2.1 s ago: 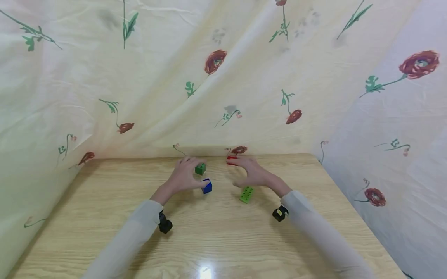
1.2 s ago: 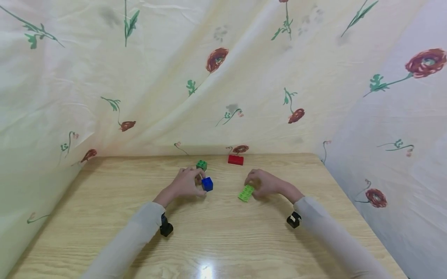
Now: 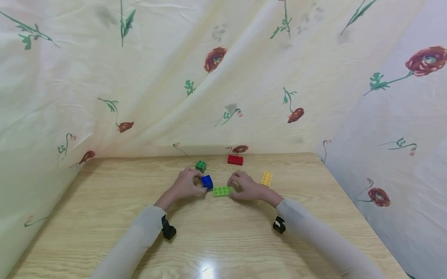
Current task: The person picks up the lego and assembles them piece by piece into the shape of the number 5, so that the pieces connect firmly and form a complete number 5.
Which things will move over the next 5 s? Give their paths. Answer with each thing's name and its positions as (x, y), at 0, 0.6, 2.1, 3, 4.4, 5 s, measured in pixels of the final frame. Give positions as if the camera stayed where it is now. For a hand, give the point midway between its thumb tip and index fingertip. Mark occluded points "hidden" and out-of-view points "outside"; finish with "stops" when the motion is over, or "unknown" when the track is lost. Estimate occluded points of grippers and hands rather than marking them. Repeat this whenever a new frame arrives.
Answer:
blue lego brick: (207, 182) (218, 179) (226, 183) stops
left hand: (213, 185) (225, 181) (231, 186) stops

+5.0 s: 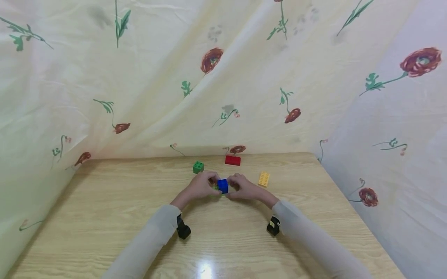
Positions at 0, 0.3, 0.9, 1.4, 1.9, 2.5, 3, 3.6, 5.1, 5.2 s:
right hand: (233, 192) (233, 191) (233, 192) (233, 192) (232, 192) (233, 192) (233, 192) (233, 192) (272, 177) (271, 177)

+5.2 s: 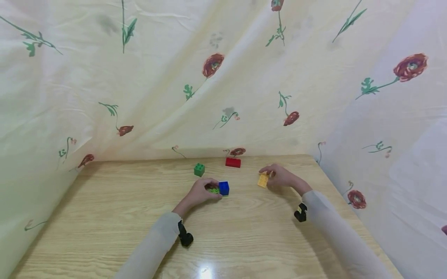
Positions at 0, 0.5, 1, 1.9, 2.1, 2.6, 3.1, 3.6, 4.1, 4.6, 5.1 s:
yellow lego plate: (263, 180) (261, 181) (259, 181) (246, 176) (241, 175) (227, 178) (222, 180) (220, 182) stops
right hand: (271, 178) (271, 180) (271, 181) (259, 179) (254, 178) (240, 180) (234, 181) (233, 182) stops

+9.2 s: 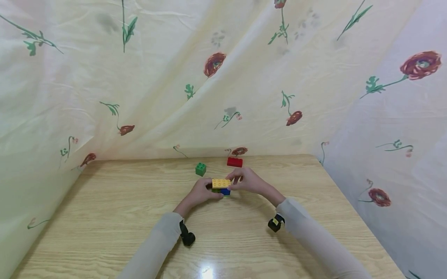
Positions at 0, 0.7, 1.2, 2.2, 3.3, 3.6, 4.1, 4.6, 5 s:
left hand: (230, 191) (230, 190) (230, 190) (230, 191) (230, 192) (230, 191) (230, 190) (219, 183) (206, 169)

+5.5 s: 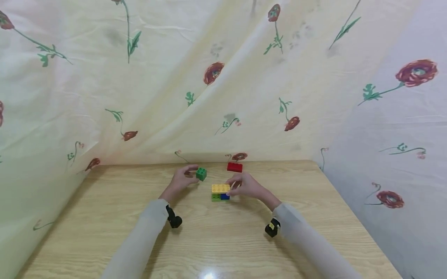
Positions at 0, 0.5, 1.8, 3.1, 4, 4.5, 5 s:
dark green lego brick: (201, 174) (201, 175) (201, 178) (202, 175) (210, 173) (216, 179) (217, 183)
left hand: (205, 173) (206, 174) (207, 180) (206, 178) (215, 177) (221, 182) (223, 185)

